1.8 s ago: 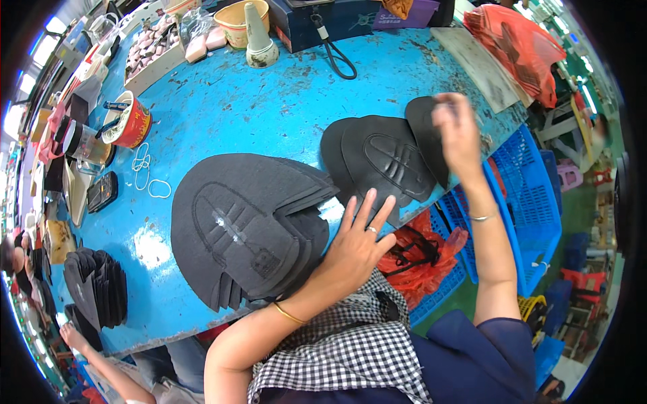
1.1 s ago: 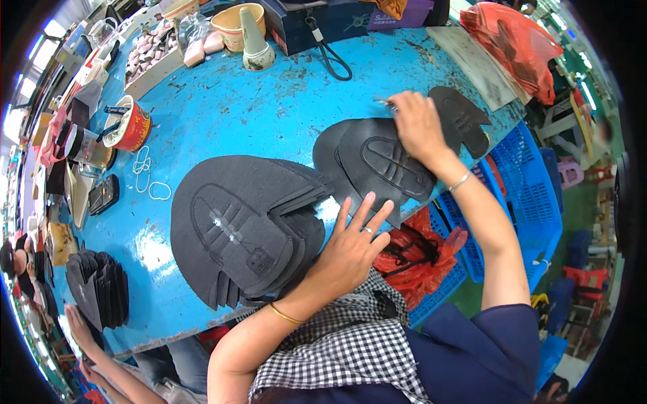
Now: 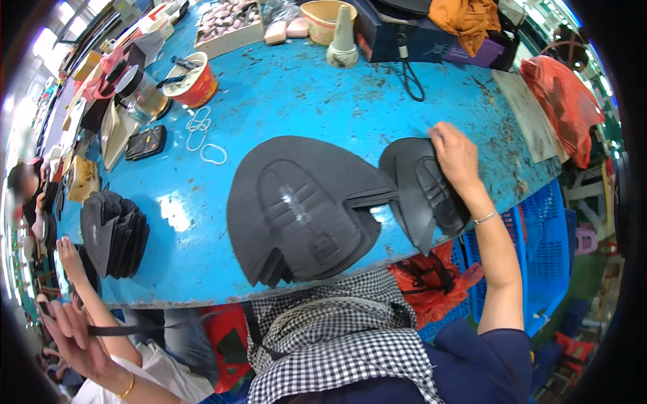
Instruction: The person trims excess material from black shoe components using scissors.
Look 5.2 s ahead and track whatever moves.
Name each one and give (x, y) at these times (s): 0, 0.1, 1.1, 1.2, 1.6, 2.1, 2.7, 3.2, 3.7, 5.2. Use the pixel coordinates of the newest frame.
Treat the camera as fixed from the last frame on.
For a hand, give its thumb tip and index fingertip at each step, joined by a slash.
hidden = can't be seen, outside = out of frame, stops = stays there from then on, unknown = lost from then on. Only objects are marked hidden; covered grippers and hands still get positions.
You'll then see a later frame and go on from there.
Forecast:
blue-handled thread snips: (433, 131) (441, 125) (398, 137) (384, 149) (345, 206) (332, 229) (303, 208) (276, 264) hidden (299, 205)
long black tape strip: (111, 330) (111, 326) (170, 243) (219, 240) (288, 225) (278, 210) (274, 205) (249, 169) (249, 230) (268, 205)
black shoe upper 2: (300, 207) (300, 207) (300, 207) (300, 207) (300, 207) (300, 207) (300, 207) (285, 225) (445, 139) (387, 169)
left hand: (44, 305)/(53, 304) (49, 302)/(57, 292) (162, 239)/(154, 246) (242, 268)/(236, 257) (286, 233)/(287, 231) (279, 219)/(271, 204) (266, 216)/(270, 208) (238, 178)/(240, 175) (268, 249)/(265, 238) (262, 215)/(262, 207)
right hand: (431, 133)/(439, 134) (434, 124)/(436, 129) (395, 134)/(380, 134) (381, 155)/(376, 157) (344, 207)/(348, 202) (339, 238)/(336, 227) (303, 222)/(316, 197) (295, 259)/(295, 237) (486, 147)/(474, 128) (298, 220)/(309, 194)

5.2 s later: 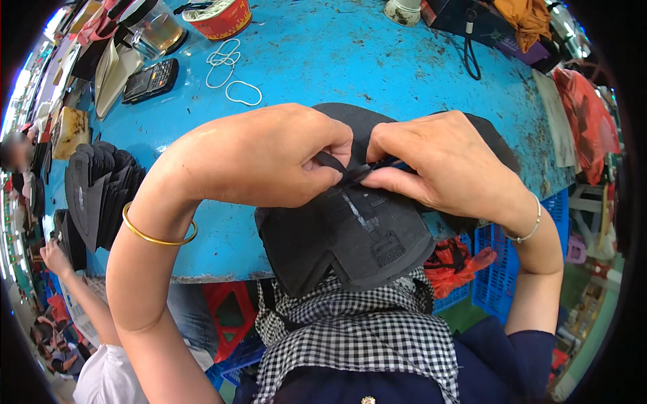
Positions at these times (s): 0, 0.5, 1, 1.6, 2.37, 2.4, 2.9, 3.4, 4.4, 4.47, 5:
blue-handled thread snips: (376, 168) (323, 243) (357, 226) (395, 205) (373, 167) (372, 168) (326, 245) (524, 132) (392, 206) (381, 189) (392, 172)
long black tape strip: (331, 163) (186, 208) (333, 204) (345, 185) (325, 165) (326, 165) (188, 242) (341, 212) (349, 175) (348, 171) (330, 154)
black shoe upper 3: (349, 200) (347, 190) (490, 138) (481, 141) (481, 141) (481, 141) (481, 141) hidden hidden hidden hidden
black shoe upper 4: hidden hidden (350, 200) (350, 200) (350, 200) (350, 200) (345, 193) (479, 148) (466, 139) stops
left hand: (323, 175)/(321, 165) (122, 73)/(179, 19) (353, 224)/(347, 212) (348, 194)/(339, 171) (321, 180)/(322, 169) (321, 179)/(322, 168) (32, 132)/(82, 69) (355, 224)/(354, 213) (342, 181)/(336, 165) (343, 178)/(338, 163) (339, 173)/(331, 161)
right hand: (374, 186)/(388, 155) (354, 230)/(358, 218) (536, 142)/(522, 128) (416, 204)/(420, 193) (374, 180)/(386, 153) (372, 181)/(386, 155) (362, 231)/(358, 206) (530, 139)/(519, 131) (407, 202)/(411, 193) (402, 197)/(407, 186) (389, 194)/(405, 166)

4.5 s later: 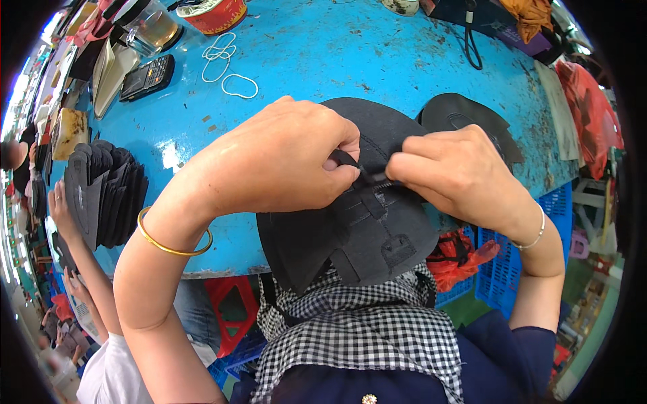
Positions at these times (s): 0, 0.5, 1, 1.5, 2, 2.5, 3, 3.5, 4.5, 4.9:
blue-handled thread snips: (382, 181) (392, 163) (378, 197) (545, 141) (387, 226) (389, 175) (380, 206) (318, 237) (335, 266) (399, 234)
long black tape strip: (348, 163) (329, 145) (245, 201) (344, 197) (331, 174) (331, 167) (292, 136) (312, 164) (173, 342) (300, 208)
black shoe upper 5: (356, 196) (356, 196) (348, 188) (458, 131) (458, 131) (458, 131) (458, 131) (458, 131) (458, 131) hidden
black shoe upper 6: hidden hidden hidden (347, 199) (347, 199) (347, 199) (347, 199) (347, 199) (356, 206) (493, 147)
left hand: (342, 170)/(337, 154) (338, 165)/(330, 153) (181, 201)/(191, 165) (349, 214)/(348, 204) (337, 187)/(327, 169) (326, 178)/(323, 163) (307, 162)/(303, 149) (308, 183)/(249, 151) unknown
right hand: (403, 190)/(408, 178) (390, 186)/(406, 157) (380, 194)/(380, 171) (537, 147)/(527, 140) (410, 217)/(412, 211) (390, 190)/(403, 164) (383, 208)/(384, 187) (340, 228)/(352, 208) (361, 251)/(367, 240) (531, 148)/(520, 142)

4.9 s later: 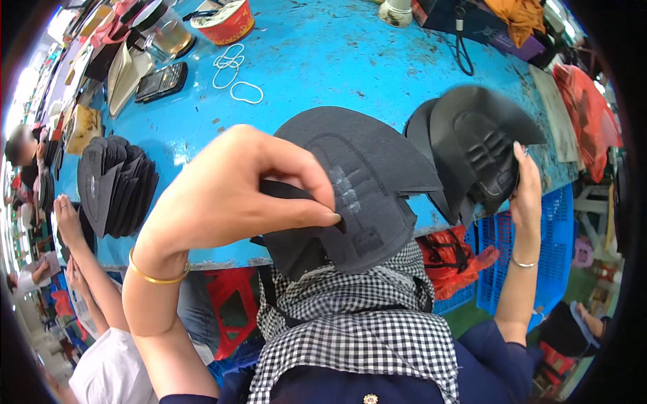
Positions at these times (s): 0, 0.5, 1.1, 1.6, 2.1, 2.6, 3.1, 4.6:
blue-handled thread snips: (386, 222) (450, 186) (377, 194) (367, 161) (317, 237) (529, 137) (371, 210) (424, 109)
long black tape strip: (291, 192) (340, 183) (329, 161) (320, 157) (291, 124) (330, 190) (329, 176) (305, 192)
black shoe upper 6: (483, 146) (452, 127) (452, 127) (452, 127) (452, 127) hidden hidden hidden
black shoe upper 7: (349, 190) (349, 190) (349, 190) (349, 190) (340, 184) (447, 150) (447, 150) hidden
black shoe upper 8: hidden hidden hidden hidden hidden (341, 191) (341, 191) (346, 123)
left hand: (324, 214)/(311, 206) (344, 197)/(340, 186) (327, 170)/(325, 159) (317, 173)/(317, 160) (263, 128)/(266, 130) (337, 204)/(334, 196) (331, 187)/(320, 168) (309, 191)/(297, 173)
right hand: (522, 145)/(511, 141) (443, 191)/(440, 174) (387, 190)/(390, 179) (363, 174)/(377, 150) (345, 213)/(352, 205) (528, 143)/(519, 134) (395, 209)/(396, 198) (415, 152)/(401, 130)

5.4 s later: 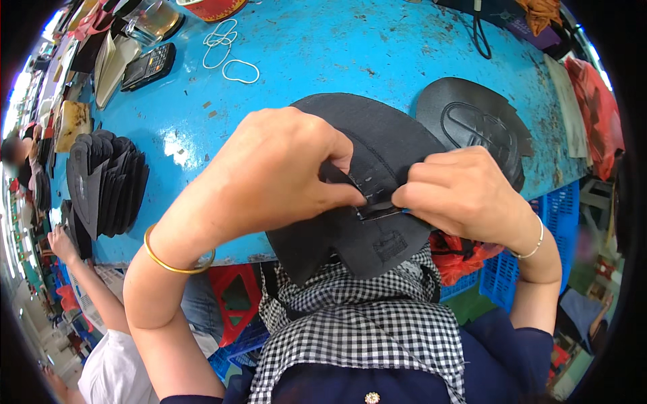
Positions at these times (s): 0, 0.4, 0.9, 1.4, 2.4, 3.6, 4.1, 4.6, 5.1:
blue-handled thread snips: (389, 211) (381, 186) (369, 166) (347, 230) (388, 216) (478, 169) (555, 131) (491, 57) (527, 83)
long black tape strip: (339, 178) (330, 163) (321, 156) (276, 139) (335, 173) hidden hidden hidden hidden
black shoe upper 9: (359, 189) (359, 189) (359, 189) (356, 179) (473, 127) hidden hidden hidden hidden
black shoe upper with brown stitching 1: hidden hidden hidden hidden (358, 188) (472, 134) stops
left hand: (342, 184)/(330, 168) (333, 174)/(328, 161) (327, 169)/(322, 159) (241, 153)/(246, 140) (340, 188)/(331, 171) (347, 338)/(369, 352) (459, 249)/(462, 245) (454, 224)/(457, 221) (455, 233)/(458, 230)
right hand: (415, 208)/(414, 198) (401, 186)/(406, 175) (375, 183)/(389, 154) (371, 215)/(360, 187) (415, 210)/(417, 204) (477, 170)/(482, 149) (544, 134)/(535, 125) (493, 76)/(498, 63) (525, 88)/(525, 83)

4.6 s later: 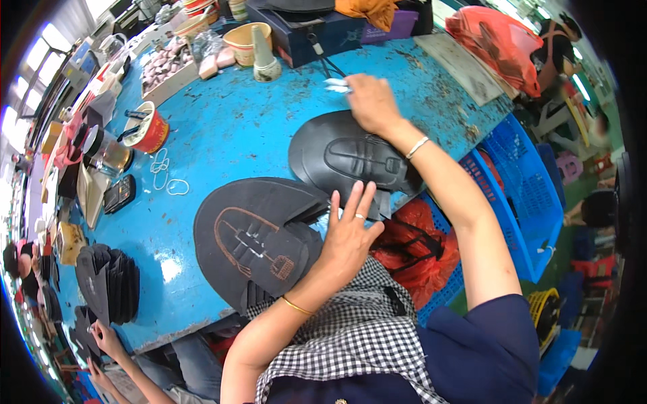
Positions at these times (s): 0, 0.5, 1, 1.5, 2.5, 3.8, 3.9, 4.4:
blue-handled thread snips: (341, 86) (375, 83) (250, 278) (329, 126) (375, 124) (267, 235) (263, 229) (248, 220)
long black tape strip: hidden hidden (295, 349) (111, 361) (216, 239) (228, 231) (230, 229) (223, 227)
black shoe upper with brown stitching 2: (255, 242) (255, 242) (249, 241) (270, 159) (353, 161) (288, 151) stops
left hand: (371, 234)/(373, 230) (373, 241)/(374, 236) (285, 350)/(291, 346) (57, 355)/(61, 355) (207, 245)/(202, 241) (233, 238)/(223, 236) (232, 235)/(224, 234) (228, 233)/(229, 231)
right hand: (351, 99)/(349, 86) (375, 89)/(376, 84) (266, 264)/(246, 244) (295, 146)/(298, 155) (361, 138)/(367, 118) (281, 229)/(273, 221) (276, 223)/(267, 217) (256, 229)/(254, 207)

